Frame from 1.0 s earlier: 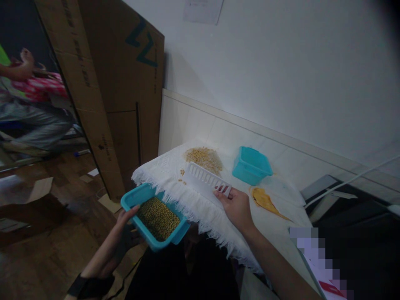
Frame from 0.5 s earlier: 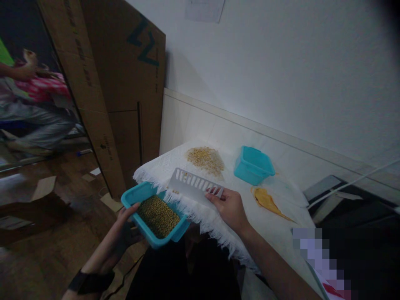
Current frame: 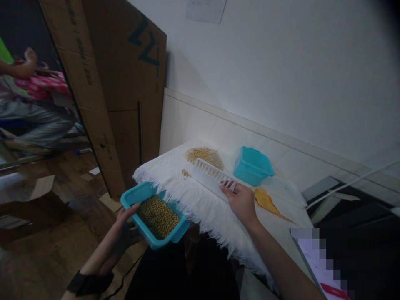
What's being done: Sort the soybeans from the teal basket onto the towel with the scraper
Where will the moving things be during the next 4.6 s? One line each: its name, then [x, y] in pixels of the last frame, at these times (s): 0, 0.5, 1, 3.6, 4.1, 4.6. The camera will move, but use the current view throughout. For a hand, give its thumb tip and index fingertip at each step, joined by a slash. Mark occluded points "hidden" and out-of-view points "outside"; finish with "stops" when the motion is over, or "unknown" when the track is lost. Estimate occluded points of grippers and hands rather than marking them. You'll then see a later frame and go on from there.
white slotted plastic scraper: [212, 178] [210, 177] [210, 179] [201, 173] [187, 184] [202, 173]
right hand: [221, 185]/[219, 188] [219, 183]/[217, 185] [218, 186]/[215, 187] [206, 181]/[204, 184] [199, 190]/[196, 192] [205, 180]/[204, 183]

